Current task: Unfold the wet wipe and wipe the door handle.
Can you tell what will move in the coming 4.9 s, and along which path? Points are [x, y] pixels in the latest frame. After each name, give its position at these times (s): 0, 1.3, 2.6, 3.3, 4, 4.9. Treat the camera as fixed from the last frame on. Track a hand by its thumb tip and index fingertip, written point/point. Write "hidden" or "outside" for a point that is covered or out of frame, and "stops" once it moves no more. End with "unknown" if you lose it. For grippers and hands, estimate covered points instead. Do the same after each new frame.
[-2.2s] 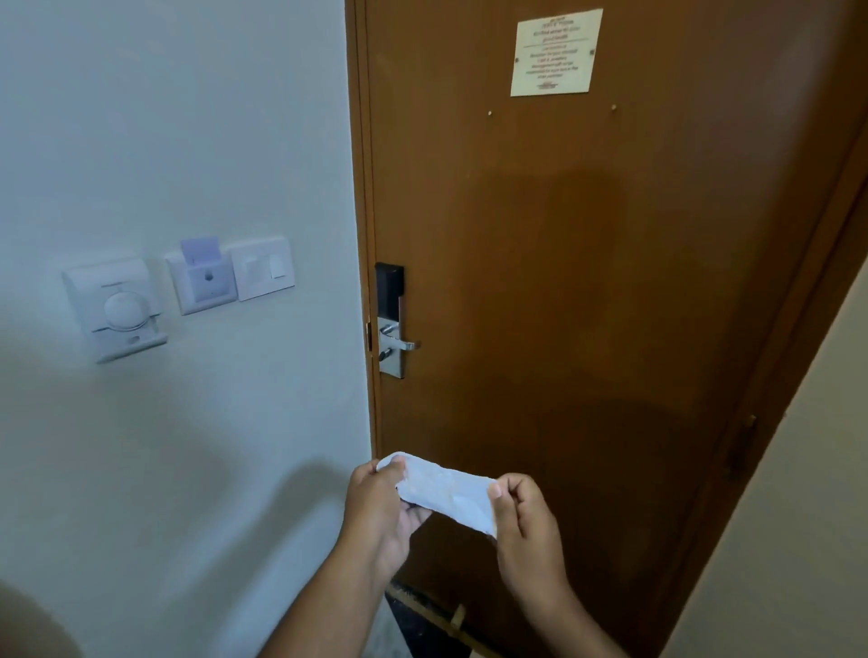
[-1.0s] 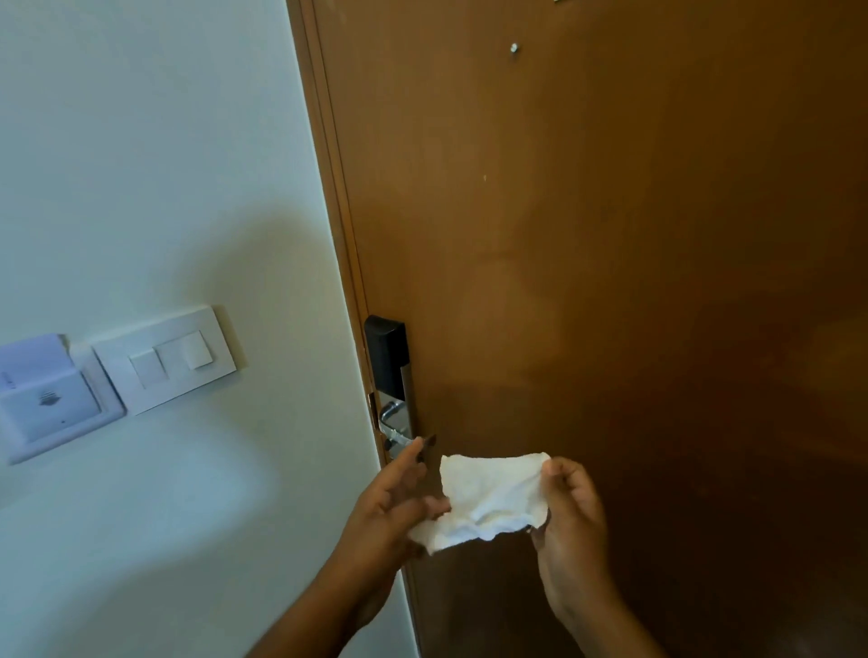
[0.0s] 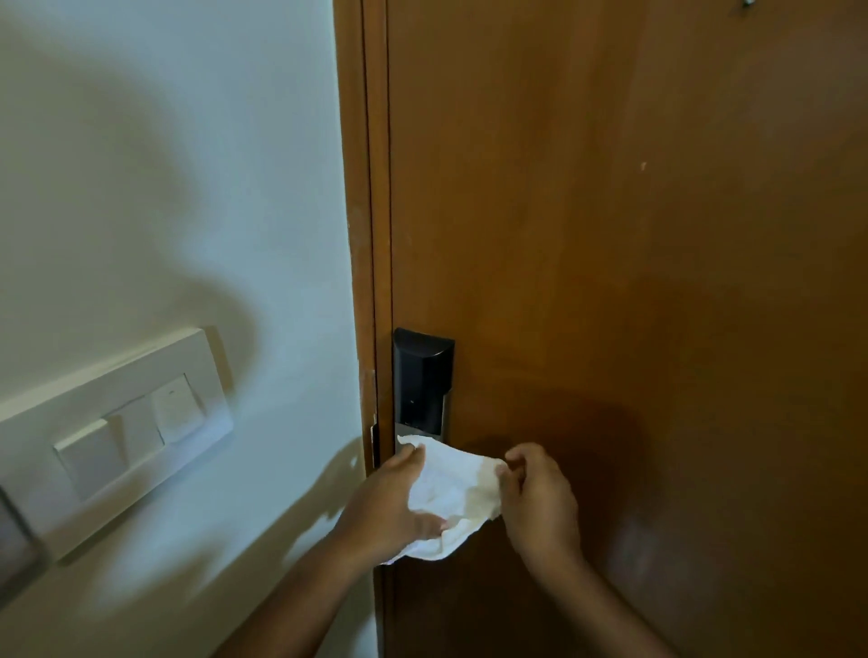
white wet wipe: [448, 497] [412, 456] [425, 496] [418, 488] [436, 474] [470, 478]
left hand: [449, 515]/[418, 437] [463, 335]/[468, 276] [460, 340]/[467, 275] [461, 340]/[467, 276] [462, 343]/[466, 277] [472, 349]/[465, 277]
right hand: [506, 463]/[506, 456] [429, 496]/[402, 458] [441, 495]/[413, 445] [432, 492]/[407, 442] [465, 500]/[436, 476] [511, 510]/[483, 481]

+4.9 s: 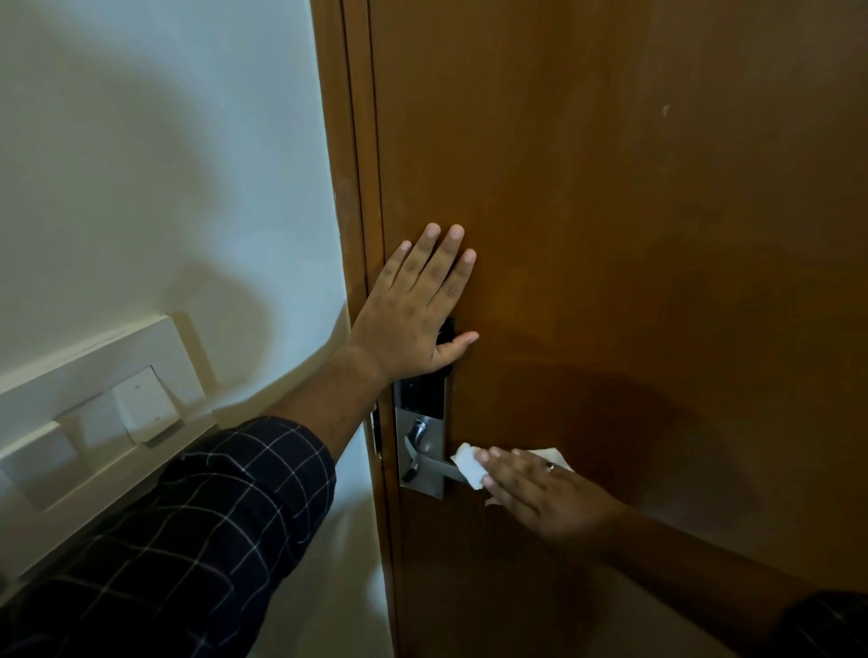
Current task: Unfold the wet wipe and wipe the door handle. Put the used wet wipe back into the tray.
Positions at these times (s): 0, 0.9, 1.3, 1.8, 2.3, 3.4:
white wet wipe: [477, 464] [455, 448] [535, 506] [541, 508] [537, 575] hidden
left hand: [475, 328]/[465, 250] [476, 331]/[466, 251] [480, 340]/[467, 251] [476, 361]/[460, 281] [495, 485]/[476, 451] unknown
right hand: [521, 497]/[491, 466] [470, 506]/[446, 457] [554, 524]/[532, 492] [559, 518]/[537, 484] [536, 552]/[517, 547] unknown

